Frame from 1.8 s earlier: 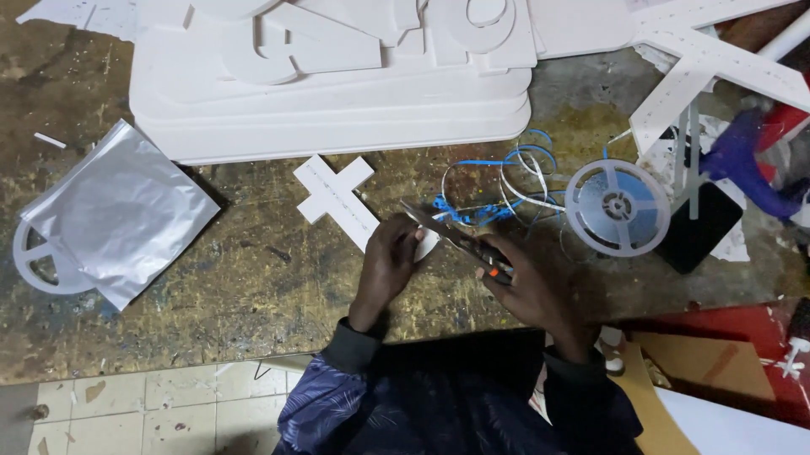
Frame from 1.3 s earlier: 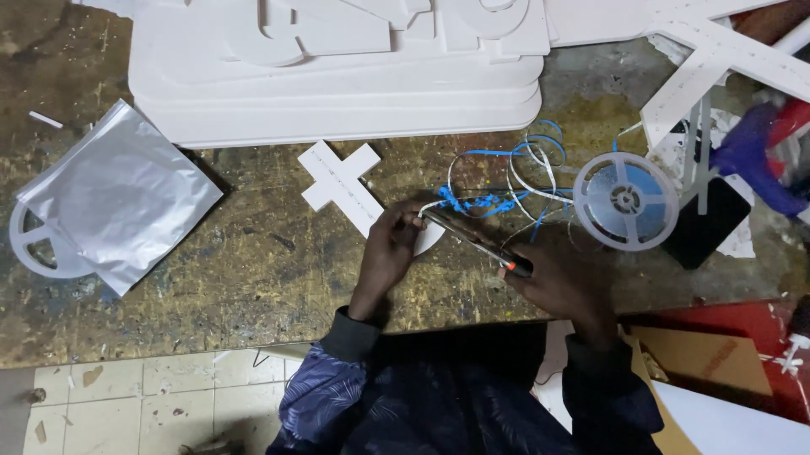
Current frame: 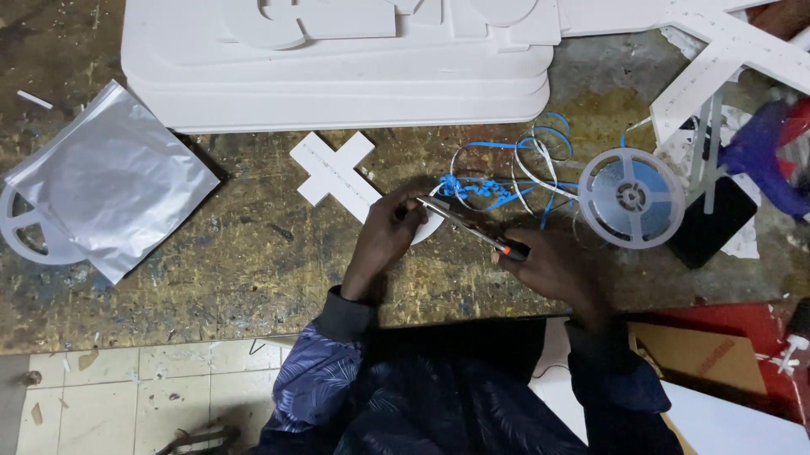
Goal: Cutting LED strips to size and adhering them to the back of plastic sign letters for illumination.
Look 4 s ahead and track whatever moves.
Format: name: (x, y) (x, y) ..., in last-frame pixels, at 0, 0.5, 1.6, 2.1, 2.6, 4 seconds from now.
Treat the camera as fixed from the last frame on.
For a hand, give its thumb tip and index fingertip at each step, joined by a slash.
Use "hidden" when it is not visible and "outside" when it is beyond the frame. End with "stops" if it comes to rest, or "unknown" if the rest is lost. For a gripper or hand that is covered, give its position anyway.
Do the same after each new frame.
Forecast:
metal snips with black and orange handles: (476, 231) (476, 230) (500, 195) (502, 185) stops
white LED strip with blue backing: (504, 179) (506, 180) (507, 156) stops
left hand: (421, 212)/(433, 188) (421, 212)/(434, 192) (425, 216)/(413, 164) (419, 224)/(424, 173) (421, 216)/(431, 180) (420, 223)/(427, 219)
right hand: (498, 258)/(499, 246) (496, 262)/(495, 246) (499, 232)/(531, 193) (437, 222)/(435, 200) (443, 216)/(440, 209) (458, 234)/(434, 214)

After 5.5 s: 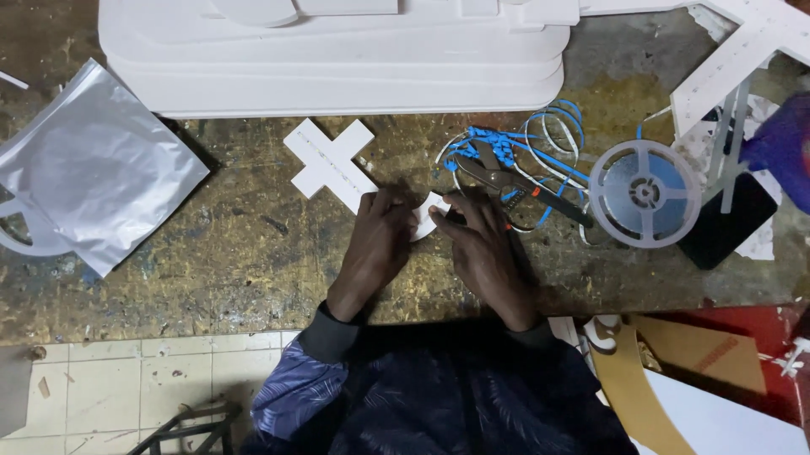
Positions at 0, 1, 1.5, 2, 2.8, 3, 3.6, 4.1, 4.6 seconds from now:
metal snips with black and orange handles: (509, 182) (509, 182) (509, 182) (509, 182) (531, 192) (507, 217) (427, 253) stops
white LED strip with blue backing: (516, 148) (516, 148) (516, 148) (513, 148) (519, 154) (514, 161) (513, 168) (492, 162) (491, 168)
left hand: (415, 232)/(412, 229) (416, 227)/(406, 228) (400, 224)/(402, 216) (443, 167)/(440, 152) (436, 173)/(433, 161) (432, 171)/(434, 163) (405, 186)/(412, 181) (364, 213)/(372, 204) (318, 207)/(288, 157)
right hand: (456, 239)/(427, 213) (458, 251)/(424, 221) (449, 252)/(420, 235) (470, 217)/(460, 198) (480, 204)/(477, 176) (464, 236)/(454, 223) (437, 201)/(435, 206) (417, 190)/(404, 157) (394, 193)/(392, 188)

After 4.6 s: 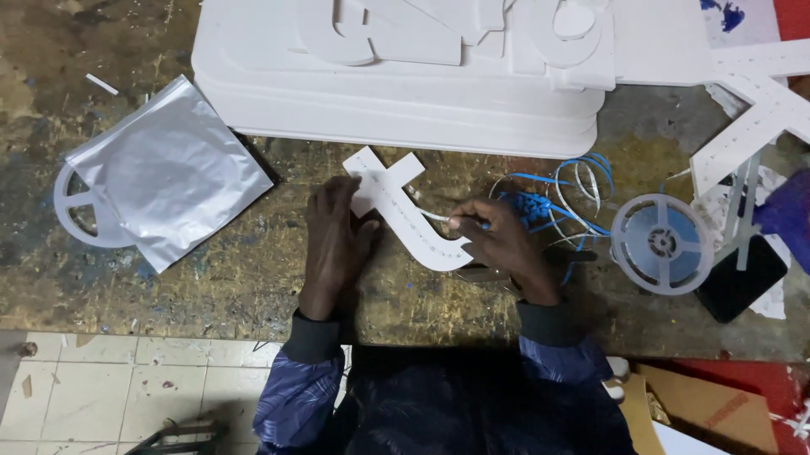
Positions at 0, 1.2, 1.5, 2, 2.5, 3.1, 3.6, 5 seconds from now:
white plastic letter t: (401, 212) (405, 231) (430, 233) (428, 233) (429, 234) (428, 235) (427, 236) (436, 231)
white LED strip with blue backing: (547, 206) (554, 203) (548, 203) (543, 203) (546, 201) (545, 196) (546, 194) (573, 196)
left hand: (379, 227)/(359, 180) (390, 200)/(394, 176) (421, 202)/(422, 167) (398, 184)/(402, 168) (415, 187)/(408, 177) (413, 190)/(405, 183) (414, 190)/(406, 183) (457, 229)/(464, 202)
right hand: (452, 221)/(448, 217) (470, 218)/(464, 221) (445, 200)/(441, 208) (442, 200)/(441, 207) (446, 201)/(443, 202) (451, 205)/(446, 200) (455, 204)/(463, 202) (504, 220)/(498, 209)

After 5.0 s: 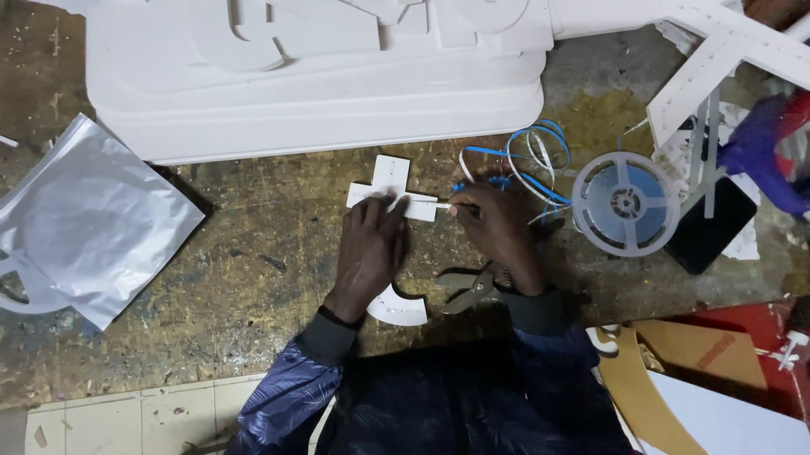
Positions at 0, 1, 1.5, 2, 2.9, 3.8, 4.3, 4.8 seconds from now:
metal snips with black and orange handles: (486, 286) (486, 286) (486, 286) (490, 284) (549, 230) (475, 217) (472, 236) (496, 226)
white LED strip with blue backing: (519, 177) (513, 176) (508, 176) (507, 187) (501, 180) (505, 182) (503, 181) (505, 188)
left hand: (405, 230)/(409, 200) (437, 219)/(447, 199) (441, 212)/(440, 204) (443, 213)/(443, 202) (444, 208)/(442, 200) (433, 191)/(419, 192) (434, 196)/(421, 194) (424, 195)/(421, 183)
right hand: (455, 210)/(447, 200) (450, 211)/(442, 203) (453, 216)/(447, 209) (486, 328)/(471, 265) (528, 214)/(523, 191) (467, 247)/(467, 243) (474, 261)/(484, 267) (483, 259)/(482, 254)

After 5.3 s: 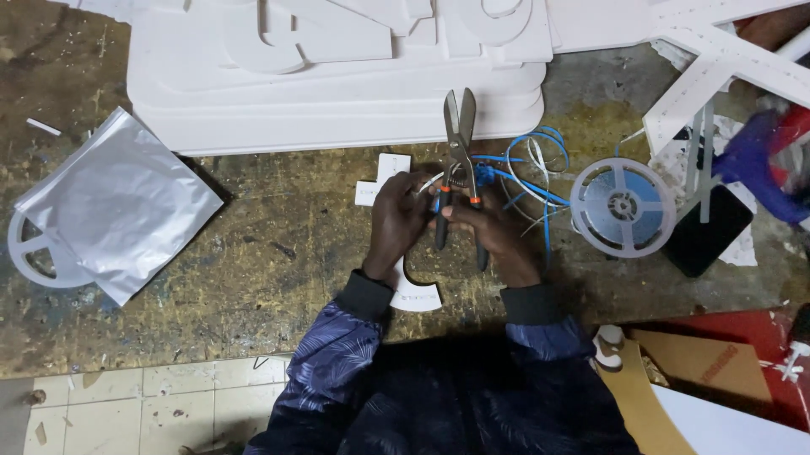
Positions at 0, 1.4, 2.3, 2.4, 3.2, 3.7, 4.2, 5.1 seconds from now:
metal snips with black and orange handles: (459, 167) (473, 221) (468, 221) (468, 221) (467, 218) (478, 212) (509, 192) (509, 182)
white LED strip with blue backing: (509, 177) (509, 180) (509, 178) (509, 178) (508, 176) (523, 169) stops
left hand: (435, 190)/(431, 180) (446, 194)/(439, 180) (439, 197)/(435, 179) (438, 196)/(433, 177) (439, 196)/(435, 179) (439, 191)/(436, 176) (438, 198)/(442, 188) (390, 208)/(366, 184)
right hand: (430, 209)/(434, 182) (481, 259)/(483, 254) (474, 260)/(484, 257) (473, 256)/(480, 253) (473, 261)/(483, 258) (478, 249)/(486, 237) (498, 226)/(535, 186) (434, 207)/(433, 192)

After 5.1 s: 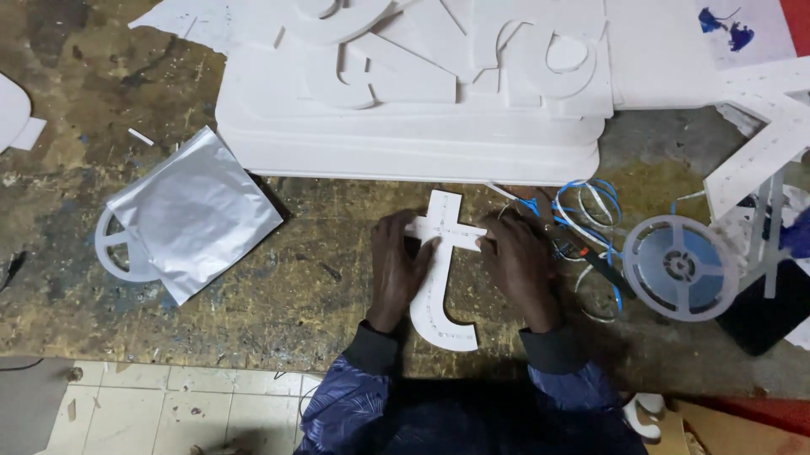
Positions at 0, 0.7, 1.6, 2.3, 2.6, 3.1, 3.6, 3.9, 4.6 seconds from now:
left hand: (439, 242)/(418, 216) (477, 247)/(480, 235) (474, 242)/(480, 237) (473, 238)/(478, 230) (475, 239)/(479, 233) (485, 242)/(494, 236) (488, 253)/(482, 246) (479, 252)/(478, 251) (481, 260)/(481, 256)
right hand: (479, 244)/(479, 229) (486, 243)/(485, 228) (483, 243)/(484, 233) (489, 235)/(487, 234) (487, 236)/(486, 234) (491, 238)/(486, 235) (496, 252)/(483, 238) (498, 252)/(487, 241) (493, 252)/(487, 246)

